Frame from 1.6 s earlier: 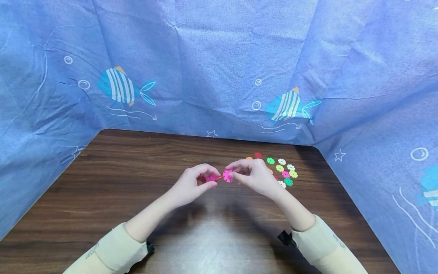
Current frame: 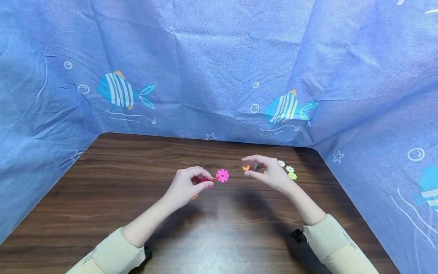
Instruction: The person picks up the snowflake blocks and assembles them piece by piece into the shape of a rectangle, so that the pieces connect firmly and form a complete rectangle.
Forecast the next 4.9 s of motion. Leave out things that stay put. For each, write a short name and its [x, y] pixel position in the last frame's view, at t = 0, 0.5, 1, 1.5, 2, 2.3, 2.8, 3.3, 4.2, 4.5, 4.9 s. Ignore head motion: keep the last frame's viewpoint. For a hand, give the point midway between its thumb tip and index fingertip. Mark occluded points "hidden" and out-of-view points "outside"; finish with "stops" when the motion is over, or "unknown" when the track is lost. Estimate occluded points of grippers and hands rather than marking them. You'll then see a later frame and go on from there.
red snowflake block: [273, 180] [273, 180] [273, 180] [271, 180] [271, 177] [270, 174] [265, 163] [254, 158] [233, 170] [232, 171] [229, 173]
right hand: [244, 168] [262, 171] [273, 179] [271, 179] [272, 180] [271, 177] [265, 165] [257, 161] [235, 172] [233, 173] [231, 175]

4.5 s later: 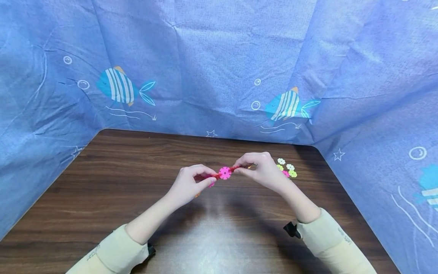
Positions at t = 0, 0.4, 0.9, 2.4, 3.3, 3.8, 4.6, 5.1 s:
pink snowflake block: [225, 173] [223, 175] [224, 175] [208, 166] [205, 163] stops
red snowflake block: [234, 169] [232, 171] [230, 168] [209, 158] [206, 155] stops
white snowflake block: [281, 184] [281, 184] [281, 184] [281, 184] [281, 184] [282, 183] [274, 169] [264, 154]
left hand: [216, 179] [216, 179] [218, 180] [207, 170] [204, 160] stops
right hand: [234, 171] [232, 173] [228, 171] [278, 176] [282, 185] [283, 184] [275, 170] [267, 153]

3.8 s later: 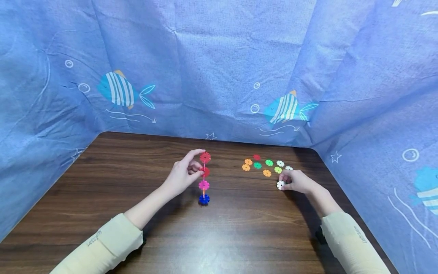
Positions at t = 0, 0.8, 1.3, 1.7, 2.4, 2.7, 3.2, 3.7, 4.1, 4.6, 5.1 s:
chain of snowflake blocks: [204, 186] [203, 185] [204, 184] [205, 185] [208, 185] [211, 186] [211, 187] [215, 188] [214, 185] [215, 187] [210, 187]
pink snowflake block: [205, 166] [203, 165] [205, 164] [206, 166] [209, 167] [211, 168] [212, 170] [215, 170] [215, 171] stops
red snowflake block: [205, 158] [204, 157] [205, 157] [206, 158] [210, 159] [213, 160] [214, 162] [216, 162] [216, 164] stops
white snowflake block: [281, 185] [273, 172] [263, 157] [255, 152] [232, 158] [225, 161] [224, 164] [225, 163] [224, 165] stops
left hand: [204, 163] [203, 162] [204, 161] [205, 162] [208, 163] [211, 164] stops
right hand: [282, 186] [274, 172] [266, 156] [258, 150] [234, 156] [228, 158] [227, 162] [227, 160] [226, 162] [226, 165] [226, 166]

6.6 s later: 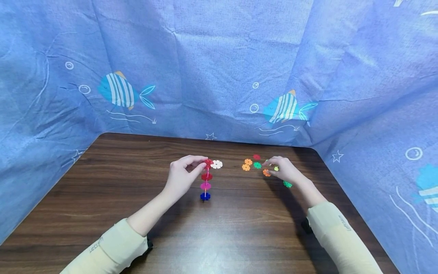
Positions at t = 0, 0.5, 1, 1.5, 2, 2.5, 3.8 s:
orange snowflake block: [266, 173] [266, 173] [267, 172] [267, 168] [263, 159] [254, 155] [226, 163]
right hand: [266, 170] [267, 173] [268, 173] [269, 169] [264, 160] [254, 156] [227, 166]

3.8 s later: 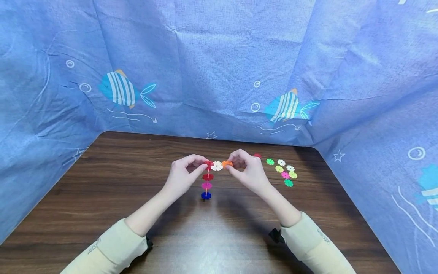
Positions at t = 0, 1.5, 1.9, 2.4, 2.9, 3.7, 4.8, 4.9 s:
right hand: [228, 165] [224, 166] [235, 161] [246, 161] [249, 164] [247, 168] [248, 158] [248, 157]

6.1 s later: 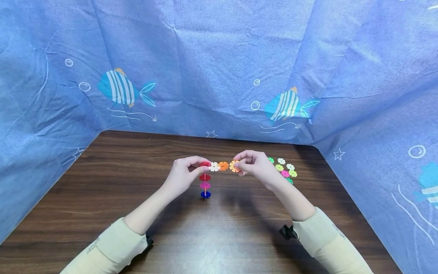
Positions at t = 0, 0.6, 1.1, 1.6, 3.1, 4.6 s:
light orange snowflake block: [235, 166] [233, 167] [232, 168] [230, 167] [226, 164] [226, 165]
left hand: [210, 167] [214, 168] [219, 168] [220, 166] [213, 165] [213, 165]
right hand: [235, 164] [233, 165] [231, 165] [230, 164] [250, 156] [251, 162]

